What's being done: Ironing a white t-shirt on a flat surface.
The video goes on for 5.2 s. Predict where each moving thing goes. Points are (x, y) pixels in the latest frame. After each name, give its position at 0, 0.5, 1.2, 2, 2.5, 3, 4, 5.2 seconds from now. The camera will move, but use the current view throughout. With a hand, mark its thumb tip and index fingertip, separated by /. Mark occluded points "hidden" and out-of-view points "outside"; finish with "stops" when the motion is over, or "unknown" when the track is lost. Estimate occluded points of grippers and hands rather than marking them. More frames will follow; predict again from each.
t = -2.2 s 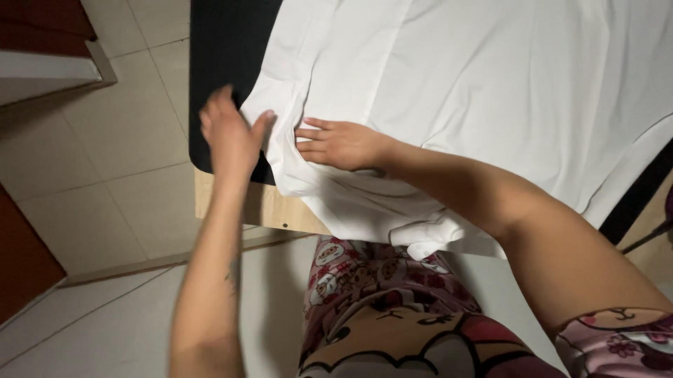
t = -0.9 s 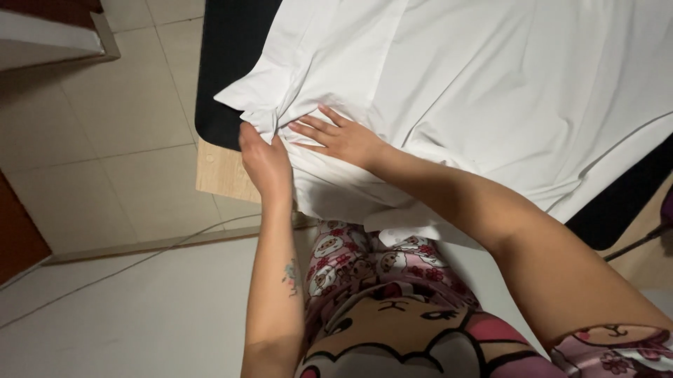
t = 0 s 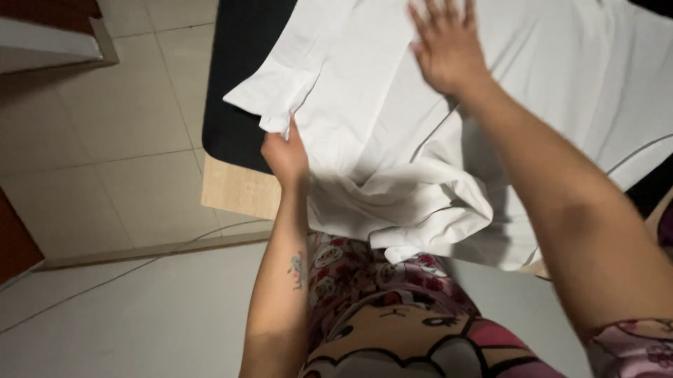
white collared shirt: (447, 116) (439, 114) (449, 113) (452, 109) (451, 113) (454, 120) (461, 126) (464, 131)
left hand: (287, 112)/(284, 113) (283, 106)/(288, 133) (283, 101)/(281, 105) (279, 103)/(274, 93) (284, 101)/(279, 95) (287, 94)/(284, 91) (274, 88)/(275, 72) (279, 77)/(294, 46)
right hand: (403, 50)/(398, 8) (379, 26)/(387, 14) (342, 153)/(322, 146) (326, 125)/(297, 97) (321, 128)/(305, 80) (314, 168)/(293, 160) (322, 122)/(322, 75) (332, 165)/(304, 160)

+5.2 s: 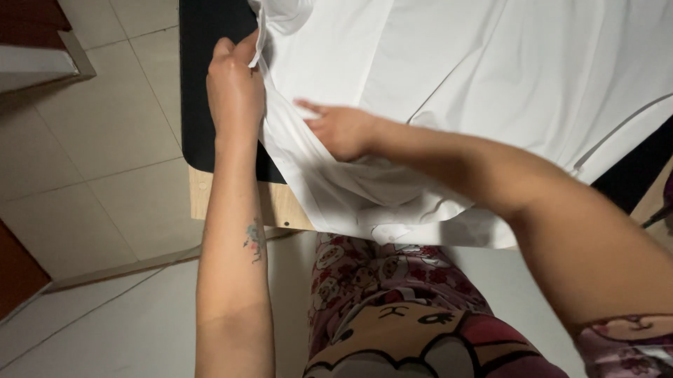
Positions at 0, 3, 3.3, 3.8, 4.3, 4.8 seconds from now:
white collared shirt: (442, 105) (373, 87) (398, 113) (441, 94) (456, 91) (462, 86)
purple and black iron: hidden outside outside (348, 43) (369, 90) (351, 104)
left hand: (246, 64)/(257, 31) (202, 99)/(196, 90) (222, 91)/(211, 73) (281, 114)/(240, 105) (257, 98)/(246, 89) (255, 97)/(247, 98)
right hand: (312, 152)/(281, 149) outside outside (331, 79)/(359, 38) (349, 140)/(358, 104) (329, 146)/(346, 117)

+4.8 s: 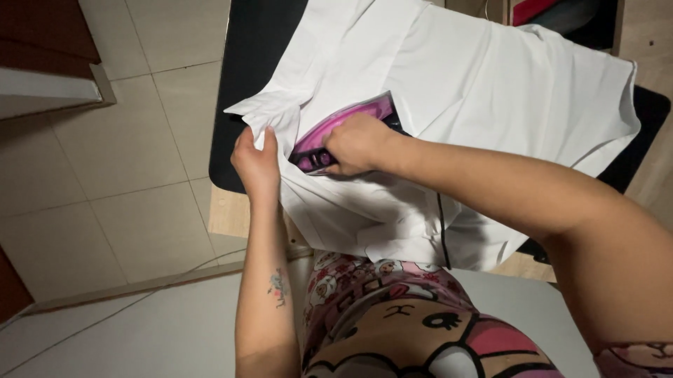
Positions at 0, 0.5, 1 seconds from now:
purple and black iron: (349, 136) (391, 129) (365, 124)
right hand: (330, 170)/(344, 147) (378, 171)/(386, 146) (345, 152)/(366, 133)

